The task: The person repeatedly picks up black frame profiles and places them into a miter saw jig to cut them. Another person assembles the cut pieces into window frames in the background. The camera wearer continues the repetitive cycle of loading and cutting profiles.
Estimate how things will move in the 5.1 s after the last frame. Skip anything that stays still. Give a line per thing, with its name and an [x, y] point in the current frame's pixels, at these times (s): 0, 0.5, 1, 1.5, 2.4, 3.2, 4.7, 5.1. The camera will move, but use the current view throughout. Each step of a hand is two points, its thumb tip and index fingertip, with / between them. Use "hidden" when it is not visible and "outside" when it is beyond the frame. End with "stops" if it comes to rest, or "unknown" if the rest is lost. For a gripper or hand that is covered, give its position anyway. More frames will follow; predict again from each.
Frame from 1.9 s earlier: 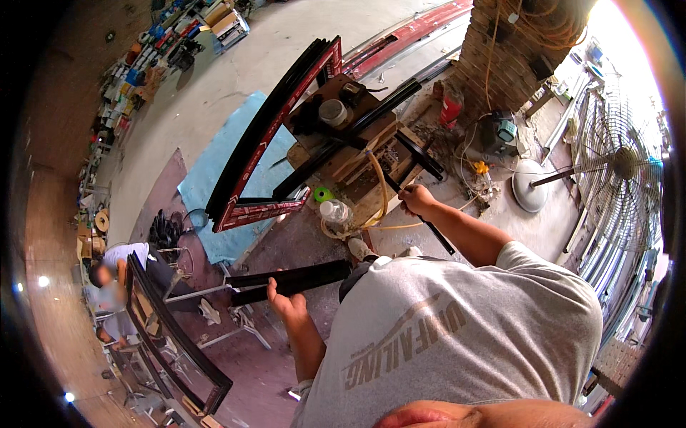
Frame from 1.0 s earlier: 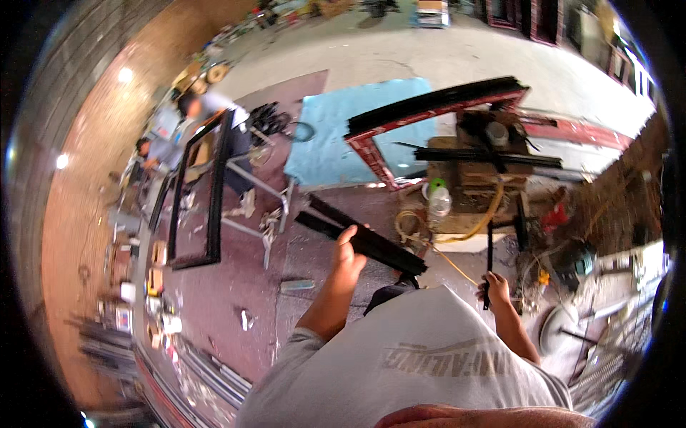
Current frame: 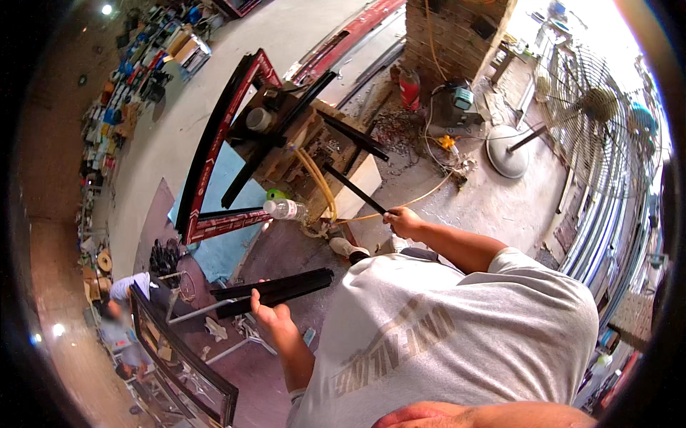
bundle of black profiles: [274, 291] [274, 288] [273, 285] [280, 284] [280, 288] [280, 289] [265, 280] [263, 277]
thin black profile strip: [369, 201] [375, 201] [362, 135] [353, 132] hidden hidden hidden hidden
left hand: [254, 291]/[258, 283] [254, 289]/[258, 281] [252, 283]/[257, 275] [259, 282]/[264, 275] [259, 284]/[260, 279] [259, 286]/[262, 281] [254, 276]/[257, 272] [250, 273]/[253, 269]
right hand: [385, 215]/[386, 223] [403, 224]/[405, 232] [394, 151]/[394, 149] [370, 166]/[370, 165] [418, 223]/[424, 226] [384, 210]/[386, 218] [381, 193]/[385, 202] [378, 190]/[381, 199]

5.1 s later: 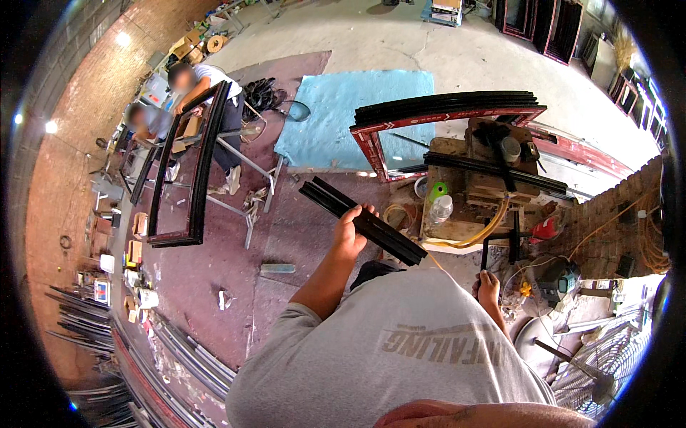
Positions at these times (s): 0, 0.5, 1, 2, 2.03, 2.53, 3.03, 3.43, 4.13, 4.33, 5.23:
bundle of black profiles: [363, 221] [360, 236] [360, 246] [361, 246] [362, 246] [364, 252] [360, 246] [357, 246] [360, 238] [359, 236] [357, 229]
thin black profile strip: [483, 272] [481, 276] [479, 273] [479, 272] [479, 272] [479, 302] [477, 286] [478, 262] [478, 278] [481, 279] [482, 271]
left hand: [359, 208]/[363, 207] [357, 222]/[360, 221] [356, 232]/[359, 232] [355, 233]/[360, 232] [356, 232]/[360, 232] [354, 234]/[358, 232] [352, 227]/[356, 225] [349, 227]/[352, 224] [356, 224]/[360, 223] [355, 222]/[359, 221] [353, 214]/[358, 215]
right hand: [484, 270]/[478, 277] [485, 258]/[480, 264] [483, 258]/[478, 263] [481, 258]/[476, 265] [480, 259]/[476, 266] [485, 298]/[476, 301] [479, 274]/[472, 280] [480, 251]/[471, 261] [483, 241]/[478, 251] stops

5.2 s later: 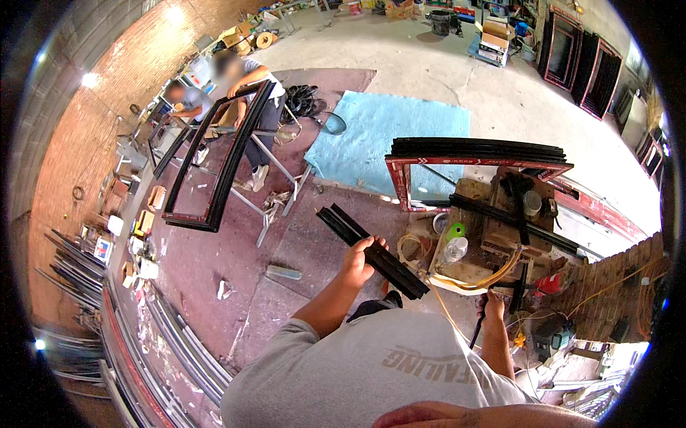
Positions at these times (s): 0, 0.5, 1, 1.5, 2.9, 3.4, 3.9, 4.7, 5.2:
bundle of black profiles: [373, 253] [374, 254] [373, 260] [378, 262] [373, 267] [369, 273] [373, 263] [397, 278] [377, 271]
thin black profile strip: [481, 315] [482, 315] [481, 315] [480, 314] [477, 314] [509, 323] [519, 270] hidden hidden
thin black profile strip: hidden hidden hidden hidden hidden hidden hidden [424, 292] [478, 322]
left hand: [372, 238]/[376, 239] [374, 241]/[378, 241] [374, 246]/[377, 246] [378, 250]/[381, 250] [373, 252]/[378, 252] [364, 252]/[369, 251] [370, 245]/[373, 243] [404, 257]/[409, 256] [378, 246]/[382, 248]
right hand: [491, 289]/[485, 297] [491, 288]/[484, 296] [489, 293]/[484, 299] [481, 313]/[476, 317] [476, 322]/[472, 330] [490, 350]/[492, 349] [518, 280]/[519, 278] [432, 311]/[431, 307] [469, 357]/[464, 364]

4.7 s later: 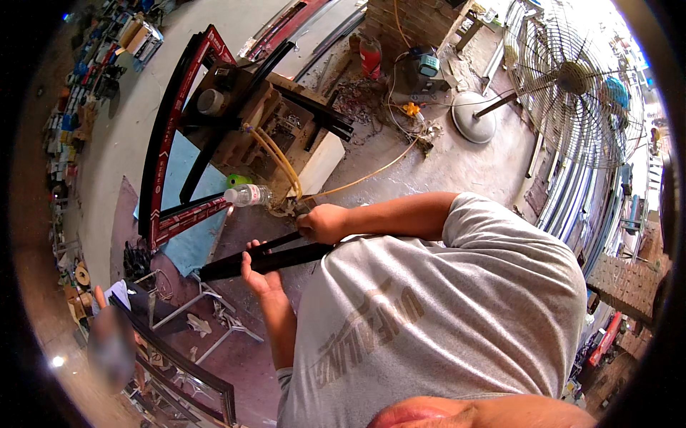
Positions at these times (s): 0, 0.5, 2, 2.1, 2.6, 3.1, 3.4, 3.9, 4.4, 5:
bundle of black profiles: [266, 262] [258, 278] [256, 283] [256, 284] [260, 279] [254, 276] [247, 267] [239, 258] [241, 270] [230, 280]
thin black profile strip: [285, 240] [350, 173] [331, 170] [332, 171] [331, 173] [331, 173] [332, 173] [331, 172] [331, 175] [327, 178]
left hand: [244, 253]/[247, 245] [232, 273]/[236, 269] [234, 277]/[237, 274] [235, 277]/[237, 274] [237, 273]/[240, 270] [231, 269]/[235, 265] [223, 261]/[227, 257] [213, 255]/[221, 256] [215, 266]/[223, 267] [197, 278]/[207, 280]
right hand: [308, 236]/[307, 233] [389, 192]/[397, 197] [359, 189]/[368, 194] [360, 190]/[369, 195] [347, 182]/[354, 186] [343, 178]/[353, 185] [343, 177]/[353, 184] [344, 178]/[354, 185] [331, 174]/[339, 179] [324, 174]/[332, 179]

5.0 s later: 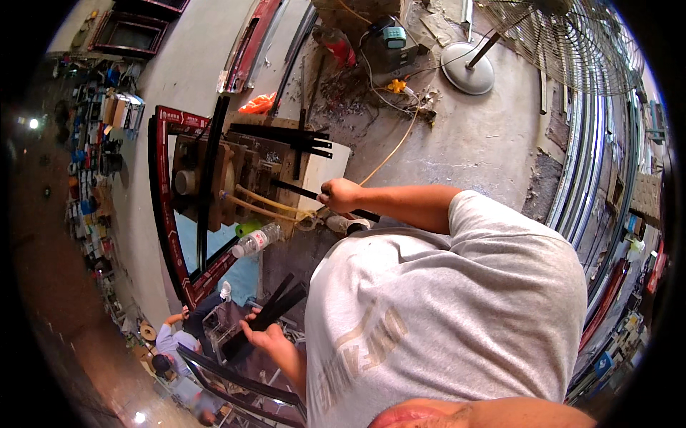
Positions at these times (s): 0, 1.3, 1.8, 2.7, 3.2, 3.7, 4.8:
bundle of black profiles: [268, 315] [297, 315] [297, 316] [293, 315] [295, 310] [296, 310] [287, 308]
thin black profile strip: [324, 199] [329, 191] [331, 190] [335, 193] [393, 185] [338, 188] [343, 183]
left hand: [239, 321]/[248, 320] [277, 322]/[280, 319] [276, 322]/[279, 319] [272, 321]/[275, 318] [273, 315]/[276, 311] [273, 315]/[276, 311] [271, 310]/[274, 308]
right hand: [319, 197]/[330, 198] [310, 186]/[321, 189] [305, 185]/[313, 185] [319, 190]/[327, 188] [381, 181]/[388, 186] [342, 189]/[348, 196] [318, 175]/[326, 182]

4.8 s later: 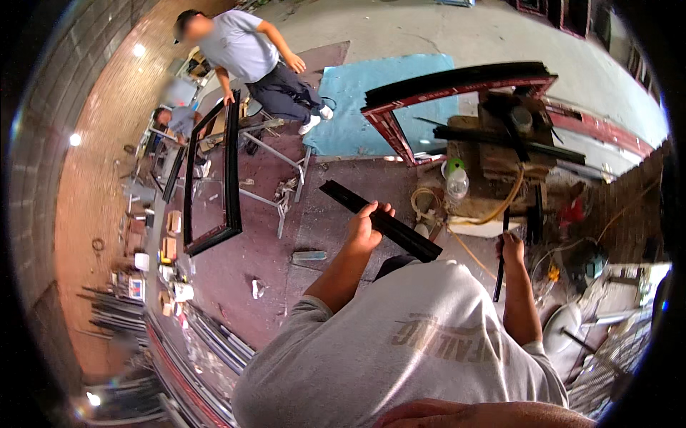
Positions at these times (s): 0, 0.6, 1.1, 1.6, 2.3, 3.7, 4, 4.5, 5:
bundle of black profiles: [381, 221] [380, 208] [378, 210] [373, 235] [376, 214] [390, 202] [389, 216] [403, 223] [395, 215]
thin black profile strip: [502, 255] [506, 253] [506, 255] [501, 256] [501, 252] [542, 238] [537, 203] hidden hidden
left hand: [374, 203]/[376, 206] [374, 191]/[375, 194] [371, 194]/[373, 197] [363, 216]/[366, 218] [364, 193]/[367, 195] [380, 179]/[386, 181] [379, 194]/[383, 196] [395, 203]/[400, 205] [394, 193]/[397, 195]
right hand: [505, 231]/[500, 239] [508, 232]/[504, 239] [509, 230]/[504, 239] [504, 236]/[499, 242] [503, 244]/[497, 253] [534, 272]/[535, 273] [534, 215]/[537, 213] [492, 226]/[494, 221] [455, 244]/[459, 245]

